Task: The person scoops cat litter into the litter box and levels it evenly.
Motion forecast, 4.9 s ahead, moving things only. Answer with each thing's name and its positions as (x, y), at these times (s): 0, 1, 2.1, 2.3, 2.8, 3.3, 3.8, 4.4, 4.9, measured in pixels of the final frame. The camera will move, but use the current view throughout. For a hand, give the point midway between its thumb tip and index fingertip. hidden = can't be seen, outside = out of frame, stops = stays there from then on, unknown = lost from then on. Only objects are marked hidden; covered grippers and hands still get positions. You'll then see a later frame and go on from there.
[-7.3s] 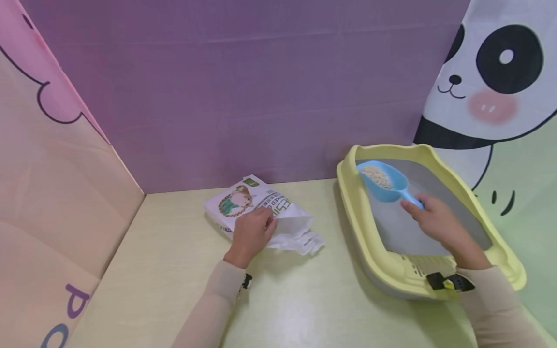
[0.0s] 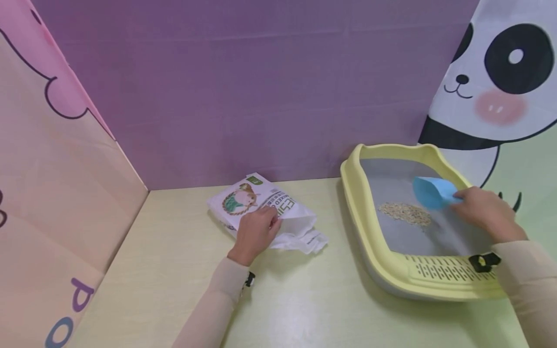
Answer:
blue plastic scoop: (437, 193) (393, 178) (326, 227) (321, 230) (313, 238) (309, 233) (305, 235) (307, 233) (303, 227)
right hand: (457, 201) (413, 189) (349, 232) (342, 236) (334, 247) (330, 241) (323, 239) (322, 234) (317, 227)

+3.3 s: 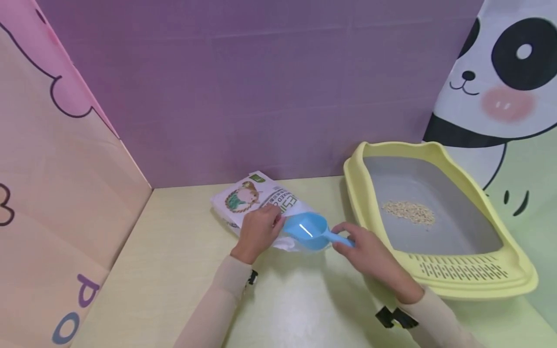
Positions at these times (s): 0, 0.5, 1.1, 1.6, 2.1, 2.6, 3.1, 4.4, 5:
blue plastic scoop: (312, 231) (308, 234) (309, 232) (306, 226) (300, 224) (296, 222) stops
right hand: (333, 239) (325, 238) (324, 232) (319, 226) (309, 222) (303, 216) (304, 217) (304, 225) (304, 229)

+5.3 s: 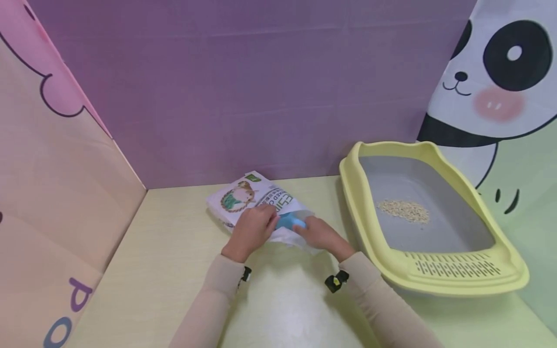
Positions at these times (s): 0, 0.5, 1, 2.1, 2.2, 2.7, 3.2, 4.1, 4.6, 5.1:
blue plastic scoop: (290, 221) (289, 222) (290, 221) (292, 222) (293, 222) (298, 222) (298, 222) (304, 225) (311, 229) (325, 230)
right hand: (300, 229) (295, 228) (293, 229) (299, 230) (301, 231) (311, 235) (312, 235) (325, 242) (342, 251) (362, 256)

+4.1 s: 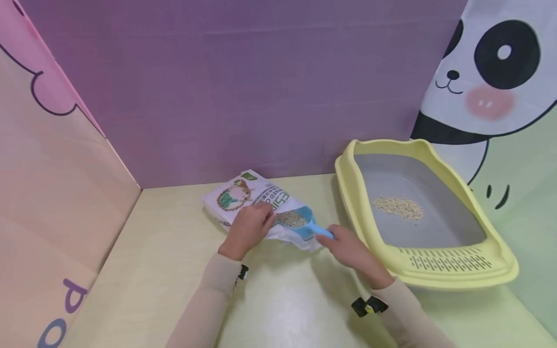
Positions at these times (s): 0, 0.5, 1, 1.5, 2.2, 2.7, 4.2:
blue plastic scoop: (301, 223) (308, 227) (322, 227) (342, 211) (369, 192) (377, 190) (405, 200)
right hand: (322, 239) (338, 248) (359, 252) (380, 239) (403, 224) (410, 222) (428, 226)

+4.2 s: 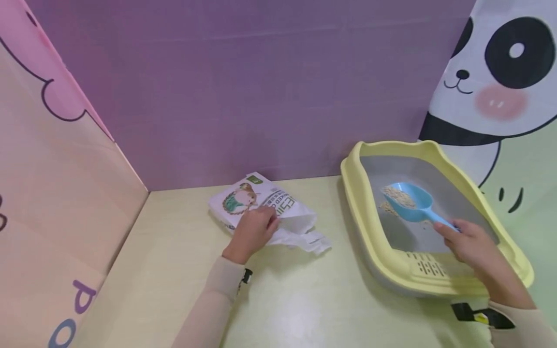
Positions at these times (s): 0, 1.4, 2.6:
blue plastic scoop: (413, 203) (416, 213) (418, 218)

